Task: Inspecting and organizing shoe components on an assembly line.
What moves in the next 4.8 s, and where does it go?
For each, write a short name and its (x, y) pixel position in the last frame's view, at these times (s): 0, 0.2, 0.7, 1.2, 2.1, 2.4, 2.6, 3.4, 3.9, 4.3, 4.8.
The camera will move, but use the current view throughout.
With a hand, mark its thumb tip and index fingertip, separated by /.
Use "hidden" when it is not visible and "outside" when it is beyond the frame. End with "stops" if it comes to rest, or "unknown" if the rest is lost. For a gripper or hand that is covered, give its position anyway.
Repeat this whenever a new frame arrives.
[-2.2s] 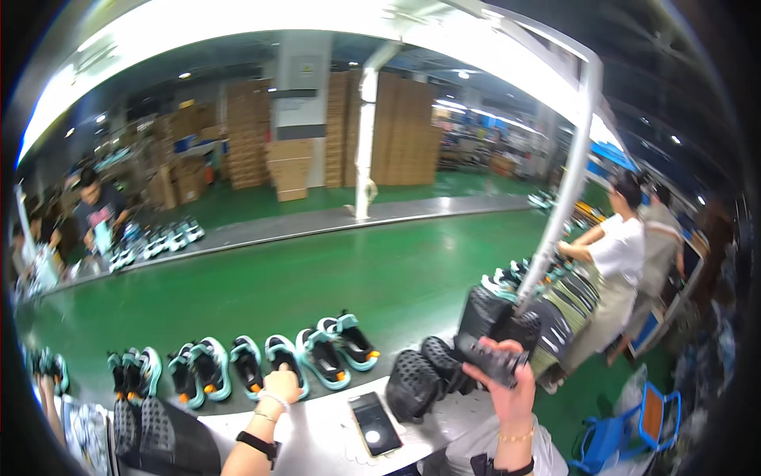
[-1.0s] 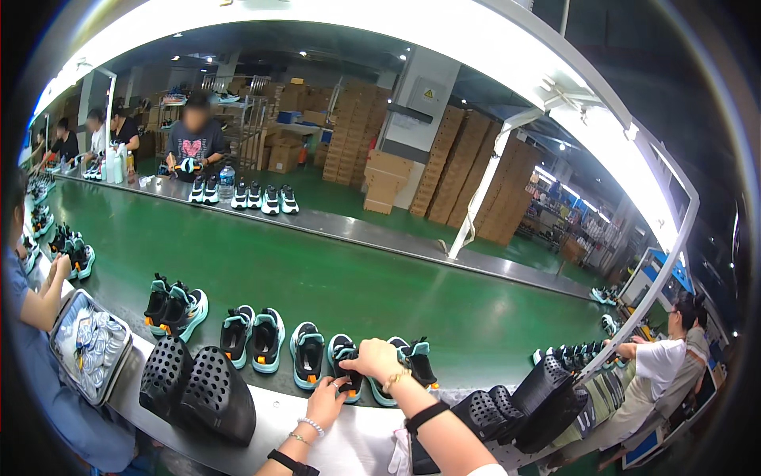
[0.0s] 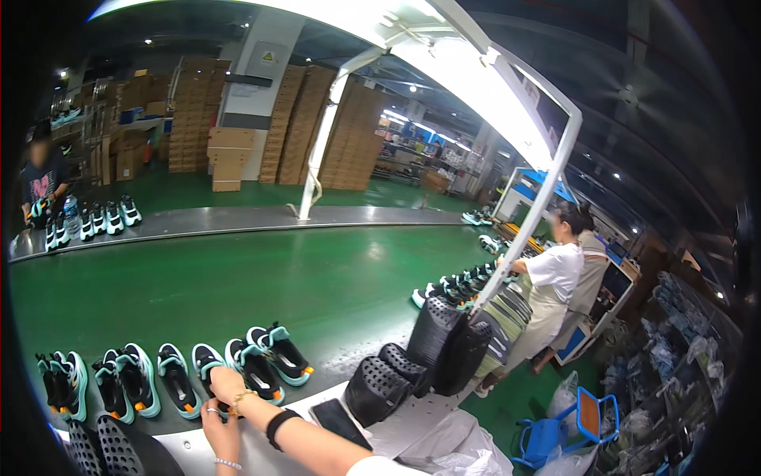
black perforated insole: hidden hidden (437, 313) (437, 282) (251, 370) hidden hidden hidden hidden hidden hidden
black perforated insole: hidden hidden hidden hidden hidden hidden (455, 353) (455, 350) (471, 335) (284, 373) (263, 366)
black and mint sneaker: (253, 371) (253, 371) (242, 372) (249, 366) (249, 372) (239, 368) (232, 369) (211, 376) stops
black and mint sneaker: (281, 355) (281, 355) (281, 355) (281, 355) (281, 355) (281, 355) (281, 355) (255, 359) (269, 370) (255, 368) (245, 378)
left hand: (231, 416)/(219, 402) (206, 402)/(194, 384) (265, 399)/(242, 376) (273, 392)/(259, 385) (270, 408)/(260, 389) (257, 406)/(246, 392) (248, 402)/(237, 386) (263, 379)/(244, 370) (276, 394)/(263, 391) (287, 395)/(271, 393) (266, 399)/(259, 386)
right hand: (213, 381)/(216, 380) (261, 391)/(253, 369) (441, 325)/(459, 317) (449, 296)/(461, 299) (250, 366)/(258, 363) (239, 369)/(240, 372) (233, 371)/(236, 371) (440, 340)/(463, 333) (486, 351)/(507, 340) (287, 384)/(293, 364) (254, 368)/(279, 369)

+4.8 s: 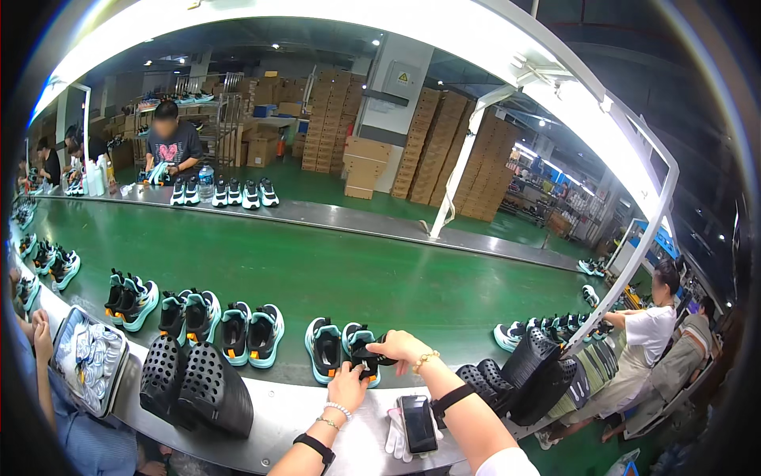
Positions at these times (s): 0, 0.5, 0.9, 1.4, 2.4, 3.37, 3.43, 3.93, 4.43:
black and mint sneaker: (360, 353) (359, 352) (348, 343) (351, 347) (325, 342) stops
left hand: (366, 380)/(363, 367) (366, 381)/(364, 370) (355, 380)/(351, 372) (346, 377)/(345, 373) (332, 383)/(342, 386) (329, 381)/(344, 389) (329, 381)/(344, 389) (342, 388)/(349, 400) (346, 393)/(337, 407)
right hand: (370, 349)/(390, 357) (357, 357)/(379, 358) (351, 353)/(354, 353) (341, 354)/(347, 355) (332, 447)/(335, 446) (344, 445)/(344, 445) (345, 445)/(344, 445) (347, 443)/(347, 443) (350, 443)/(349, 440)

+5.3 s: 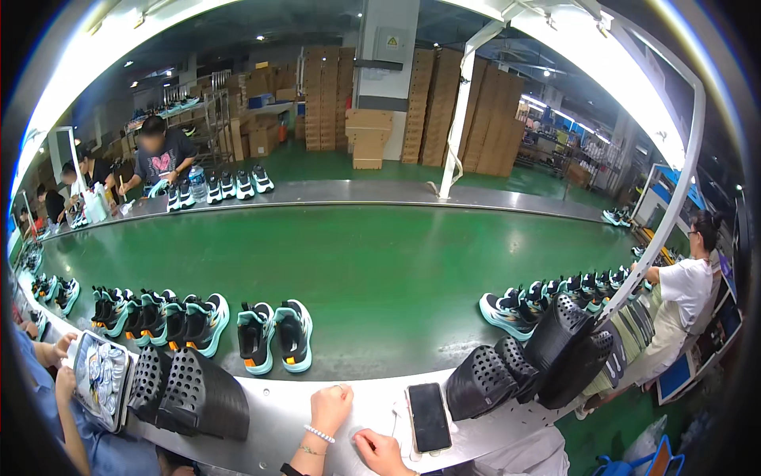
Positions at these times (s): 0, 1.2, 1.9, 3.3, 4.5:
left hand: (347, 385)/(342, 397) (408, 449)/(379, 464) (418, 463)/outside outside/(441, 451) (425, 465)/(423, 445)
right hand: (357, 436)/(357, 434) (363, 435)/(361, 431) (362, 435)/(366, 433) (359, 439)/(363, 429) (419, 450)/(437, 450)

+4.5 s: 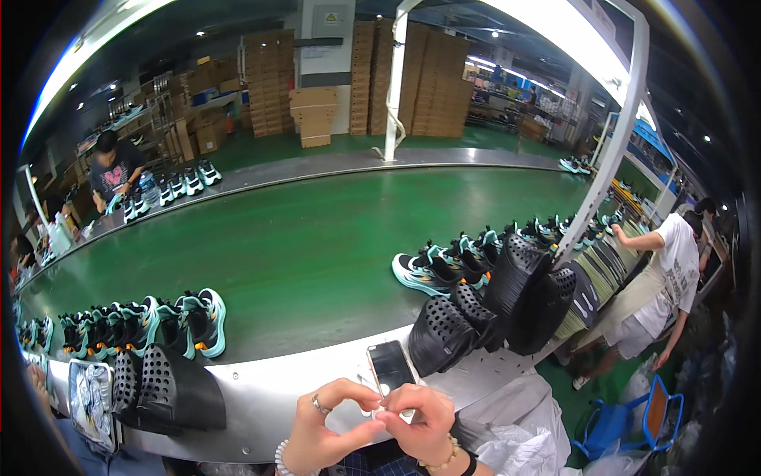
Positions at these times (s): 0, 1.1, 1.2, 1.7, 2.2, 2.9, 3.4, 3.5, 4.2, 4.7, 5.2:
left hand: (378, 425)/(373, 404) outside/(388, 469) outside/(388, 470) outside/(391, 474) outside/(388, 461) (371, 449)/(357, 439) (387, 449)/(372, 445) (388, 451)/(373, 446) (412, 459)/(406, 444) (417, 453)/(413, 443) (383, 434)/(382, 431)
right hand: (372, 410)/(392, 409) (382, 468)/(404, 465) (382, 470)/(404, 466) outside/(407, 472) (389, 472)/(415, 452) (467, 403)/(443, 414) (474, 442)/(458, 431) (474, 442)/(457, 431) (413, 438)/(428, 428) (406, 438)/(424, 431) (514, 386)/(426, 343)

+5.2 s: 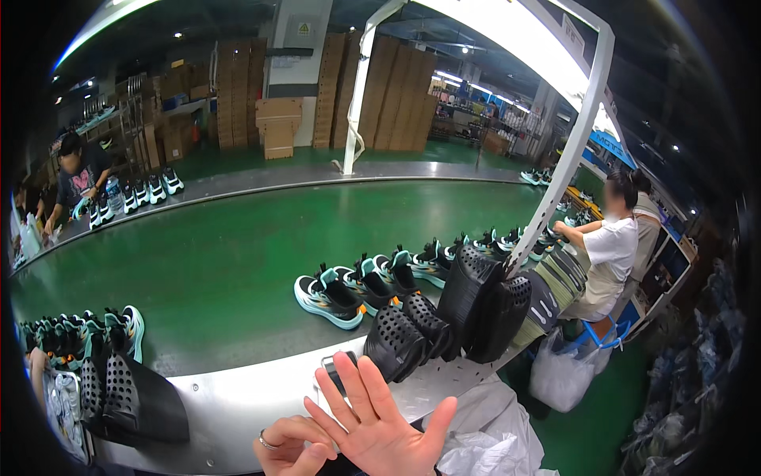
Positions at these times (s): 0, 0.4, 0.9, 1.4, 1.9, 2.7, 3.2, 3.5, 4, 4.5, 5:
black perforated insole: hidden hidden hidden hidden (472, 268) (472, 225) (331, 277) (304, 307) (287, 318) (286, 325) hidden
black and mint sneaker: (329, 299) (329, 299) (329, 299) (329, 299) (311, 305) (293, 315) (294, 319) (279, 311) (276, 318) (277, 323) (252, 316)
left hand: (326, 440)/(324, 437) (317, 424)/(312, 415) (335, 437)/(316, 394) (324, 378)/(332, 376) (336, 326)/(317, 313) (312, 341)/(293, 328) (316, 346)/(299, 345) (303, 339)/(290, 321) (293, 354)/(287, 334) (287, 355)/(278, 338) (259, 337)/(248, 314)
right hand: (458, 393)/(364, 351) (459, 395)/(362, 352) (449, 365)/(400, 324) (412, 409)/(409, 388) (483, 251)/(501, 256) (474, 234)/(497, 237) (339, 277)/(361, 271) (314, 306)/(341, 307) (278, 314)/(293, 310) (278, 313)/(285, 315) (335, 367)/(336, 352)

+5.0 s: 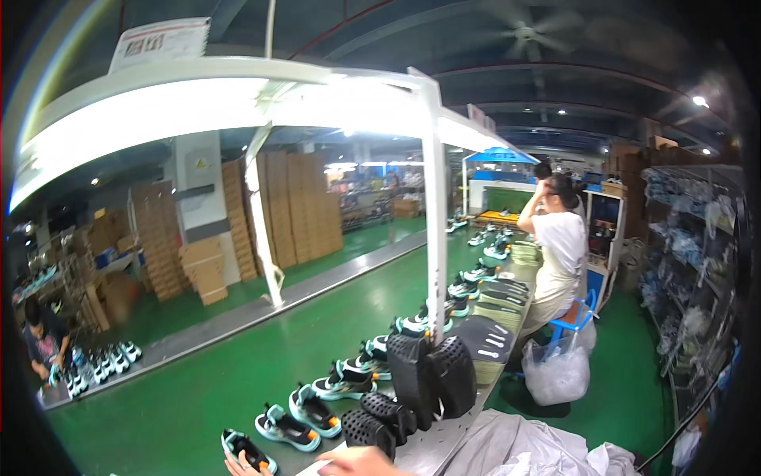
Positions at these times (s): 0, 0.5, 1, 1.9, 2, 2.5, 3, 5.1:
black perforated insole: (454, 371) (458, 357) (443, 348) outside outside (300, 460) (249, 453) hidden
black and mint sneaker: (287, 428) (281, 432) (269, 450) (247, 457) (247, 457) (247, 457) (254, 460) (229, 460)
left hand: (261, 467)/(242, 451) (302, 447)/(289, 443) (292, 468)/(276, 457) outside outside (271, 471)/(279, 467) (278, 474)/(267, 468) outside
right hand: (325, 470)/(322, 458) (424, 365)/(439, 343) (424, 365)/(448, 340) outside/(337, 471) outside (306, 470)/(315, 455) (242, 455)/(259, 447) outside

